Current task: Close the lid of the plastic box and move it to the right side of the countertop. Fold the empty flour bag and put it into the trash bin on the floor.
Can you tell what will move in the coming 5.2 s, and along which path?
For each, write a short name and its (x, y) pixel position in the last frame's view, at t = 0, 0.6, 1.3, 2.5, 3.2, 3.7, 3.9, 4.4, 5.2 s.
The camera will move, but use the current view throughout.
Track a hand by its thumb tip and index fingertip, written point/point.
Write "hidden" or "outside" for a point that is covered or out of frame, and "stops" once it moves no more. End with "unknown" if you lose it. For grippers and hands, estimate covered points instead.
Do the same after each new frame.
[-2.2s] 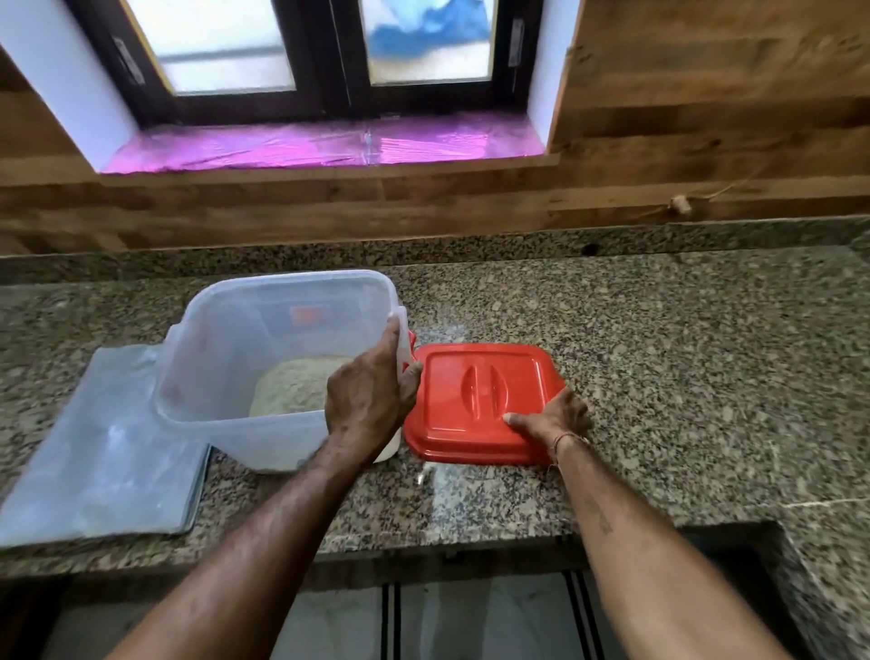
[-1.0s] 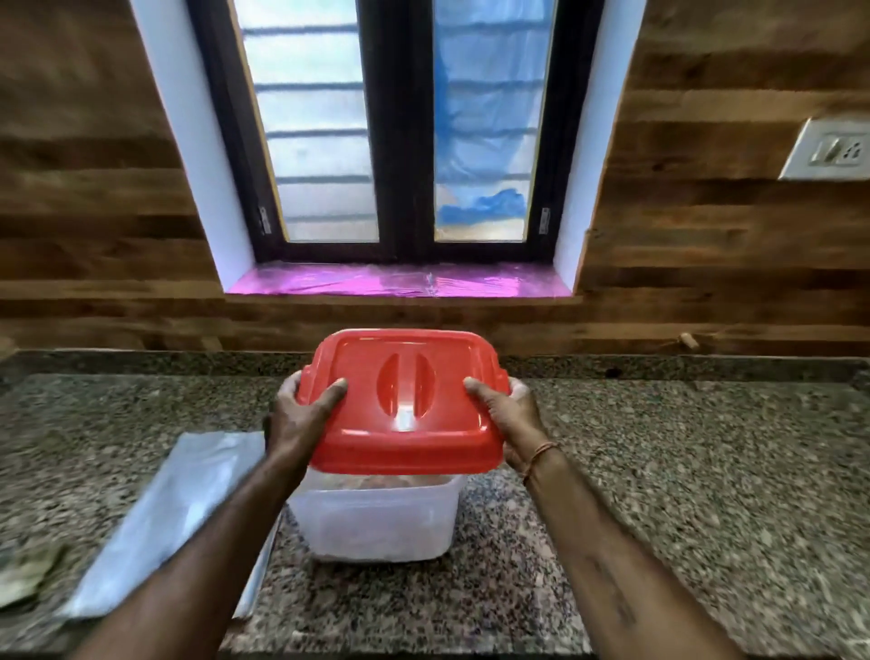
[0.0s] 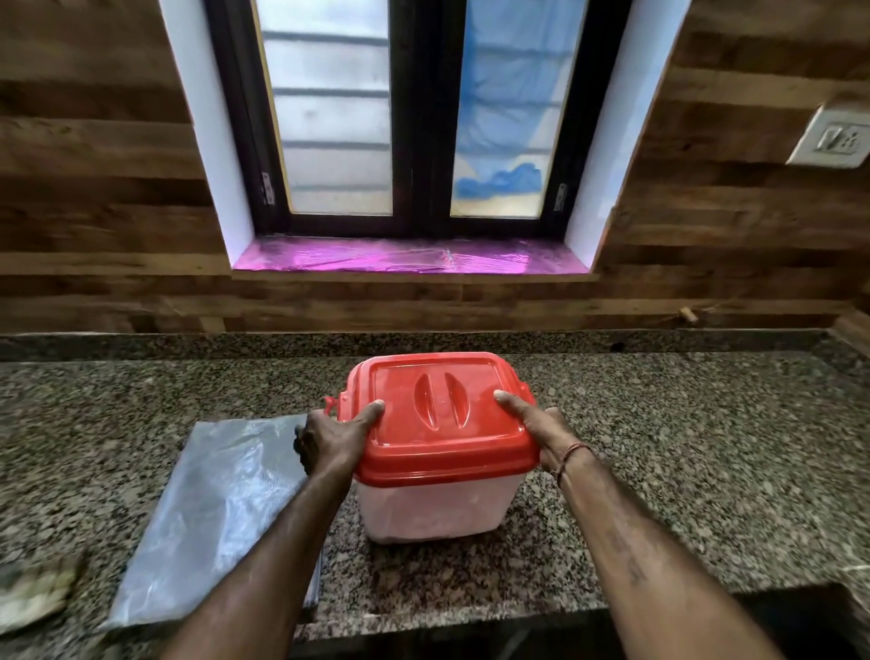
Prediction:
red plastic lid: (439, 412) (439, 414) (439, 389) (450, 307) stops
translucent plastic flour box: (438, 501) (438, 501) (437, 475) (443, 366) stops
empty white flour bag: (217, 510) (217, 510) (217, 510) (217, 510) (252, 523) (253, 507) (248, 446) (259, 491) (272, 477)
left hand: (382, 396)/(343, 418) (375, 397)/(348, 402) (378, 376)/(364, 395) (394, 308)/(358, 321) (195, 499)/(162, 521) (167, 491)/(152, 496) (169, 413)/(160, 435) (182, 528)/(152, 544) (227, 473)/(230, 486)
right hand: (491, 402)/(503, 419) (497, 388)/(525, 384) (500, 370)/(512, 388) (480, 301)/(509, 283) (287, 494)/(317, 494) (315, 469)/(315, 473) (306, 389)/(309, 409) (317, 487)/(320, 494) (298, 450)/(299, 451)

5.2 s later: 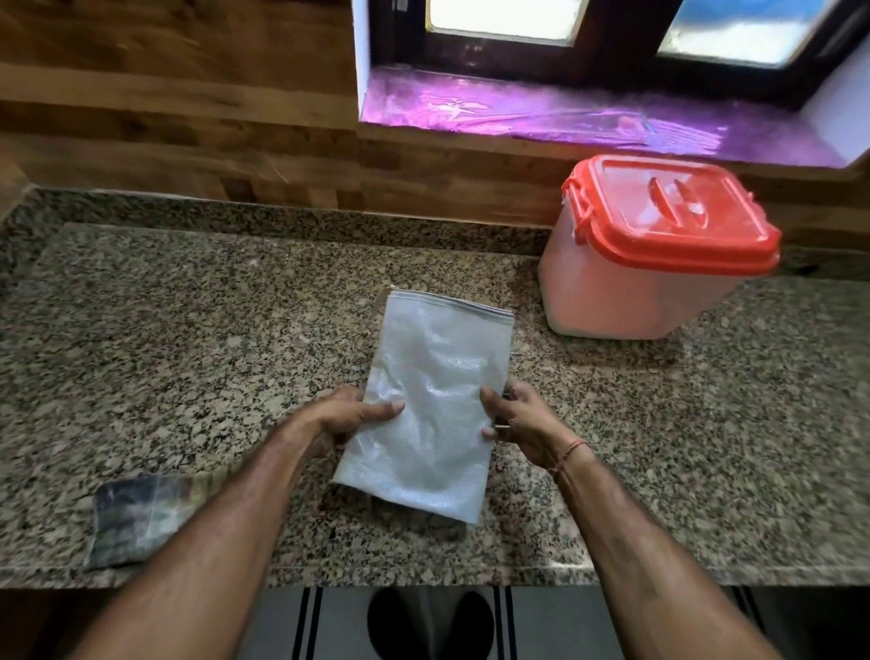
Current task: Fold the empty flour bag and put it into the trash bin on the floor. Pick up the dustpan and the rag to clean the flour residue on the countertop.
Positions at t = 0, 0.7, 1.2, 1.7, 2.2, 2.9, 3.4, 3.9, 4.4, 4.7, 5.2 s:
empty white flour bag: (432, 404) (415, 339) (416, 412) (396, 418) outside outside outside outside outside stops
left hand: (406, 410)/(395, 414) (374, 342)/(370, 370) (382, 432)/(369, 426) (380, 459)/(351, 458) outside outside outside outside outside outside outside
right hand: (480, 389)/(474, 385) (480, 333)/(469, 359) (466, 419)/(483, 434) (467, 436)/(471, 445) outside outside outside outside outside outside outside

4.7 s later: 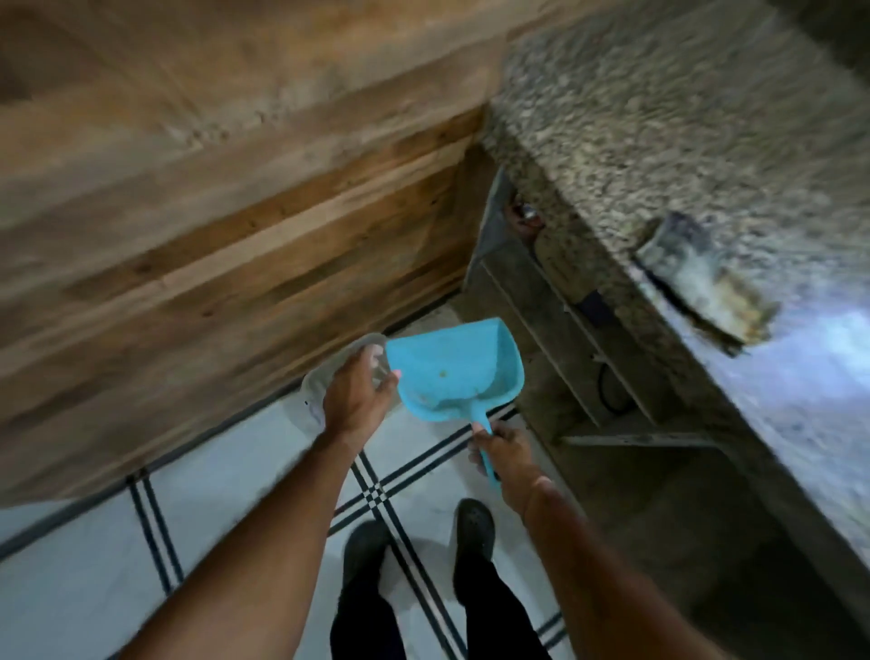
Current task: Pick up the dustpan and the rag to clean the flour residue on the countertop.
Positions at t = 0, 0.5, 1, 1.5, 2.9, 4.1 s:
blue dustpan: (455, 369) (618, 428) (667, 417) (664, 400) (681, 459) outside
stained checkered rag: (704, 282) (704, 282) (704, 282) (733, 305) (828, 406) outside
left hand: (397, 375)/(381, 355) (612, 365)/(598, 329) (739, 292)/(767, 248) (786, 294)/(789, 245) (851, 421)/(805, 412) outside
right hand: (473, 429)/(474, 436) (586, 505)/(574, 498) (658, 486)/(645, 484) (651, 466)/(639, 464) (645, 524)/(636, 514) outside

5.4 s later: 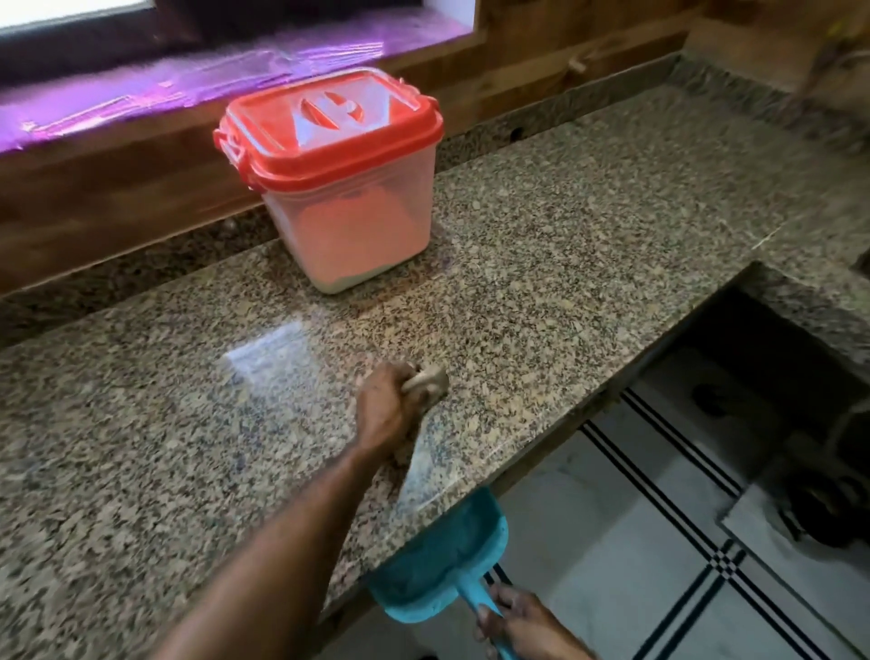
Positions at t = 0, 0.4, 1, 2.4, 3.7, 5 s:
blue dustpan: (440, 558) (464, 538) (484, 523) (499, 544) (473, 596) (479, 627)
stained checkered rag: (426, 384) (451, 343) (511, 341) (451, 462) (454, 468) (453, 522)
left hand: (429, 386)/(424, 387) (452, 337)/(449, 344) (513, 341)/(515, 339) (448, 460)/(450, 445) (441, 458)/(439, 472) (438, 541)/(439, 524)
right hand: (471, 605)/(472, 613) (488, 595)/(492, 606) (509, 576)/(506, 576) (533, 642)/(525, 636) outside outside

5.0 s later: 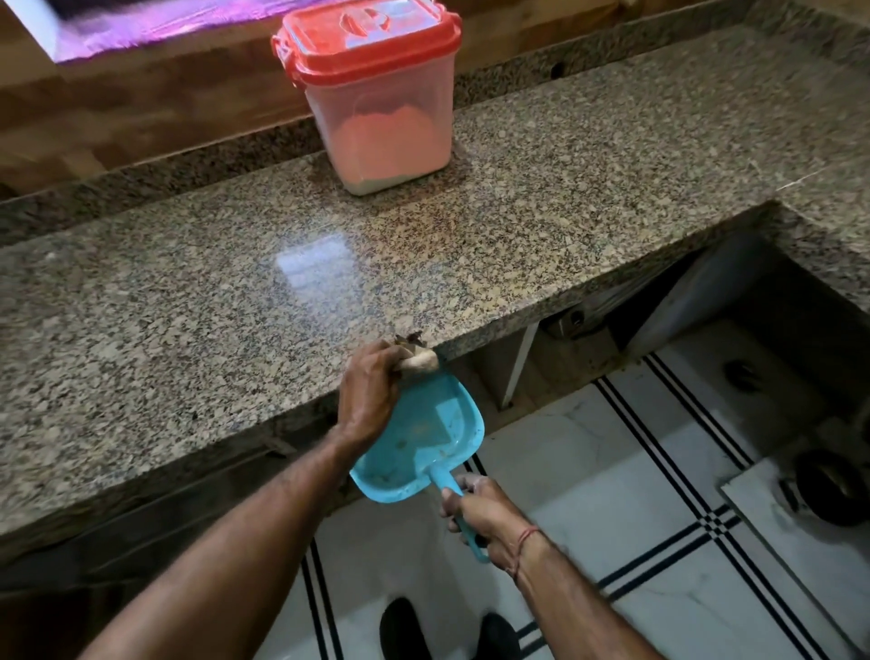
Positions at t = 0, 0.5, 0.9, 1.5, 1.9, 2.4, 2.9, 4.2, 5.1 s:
blue dustpan: (421, 433) (416, 451) (269, 577) outside outside outside outside outside hidden
stained checkered rag: (415, 358) (375, 436) (193, 592) outside outside outside outside outside outside
left hand: (400, 368)/(404, 358) (365, 447)/(367, 428) (199, 611)/(190, 594) outside outside outside outside outside outside
right hand: (445, 492)/(439, 489) (434, 509)/(430, 510) (316, 625)/(317, 626) outside outside outside outside outside outside

